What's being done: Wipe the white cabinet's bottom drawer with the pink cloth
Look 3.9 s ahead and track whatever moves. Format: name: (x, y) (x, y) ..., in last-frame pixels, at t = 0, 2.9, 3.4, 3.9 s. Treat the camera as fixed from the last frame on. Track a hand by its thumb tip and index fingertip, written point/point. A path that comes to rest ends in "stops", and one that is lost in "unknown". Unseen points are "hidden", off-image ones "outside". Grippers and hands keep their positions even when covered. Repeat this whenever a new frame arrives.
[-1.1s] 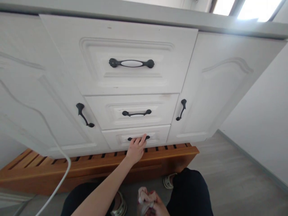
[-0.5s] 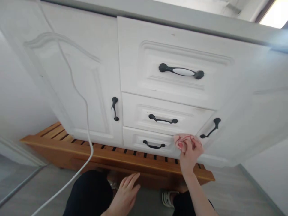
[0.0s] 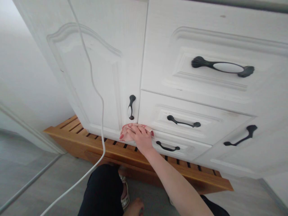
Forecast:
pink patterned cloth: (134, 132) (156, 148) (173, 153) (140, 146)
right hand: (132, 136)/(127, 130) (156, 154)/(154, 151) (175, 156)/(175, 156) (140, 149)/(139, 147)

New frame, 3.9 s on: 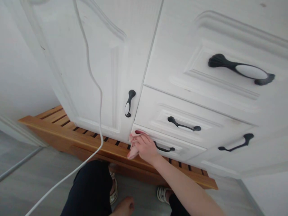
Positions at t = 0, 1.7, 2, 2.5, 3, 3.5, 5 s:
pink patterned cloth: (135, 145) (163, 210) (163, 201) outside outside outside (168, 208)
left hand: (130, 209)/(134, 208) (154, 213)/(144, 185) outside/(151, 191) unknown
right hand: (134, 149)/(133, 146) (172, 214)/(164, 202) outside/(161, 201) outside/(183, 198) outside/(166, 209) outside (210, 210)/(205, 195)

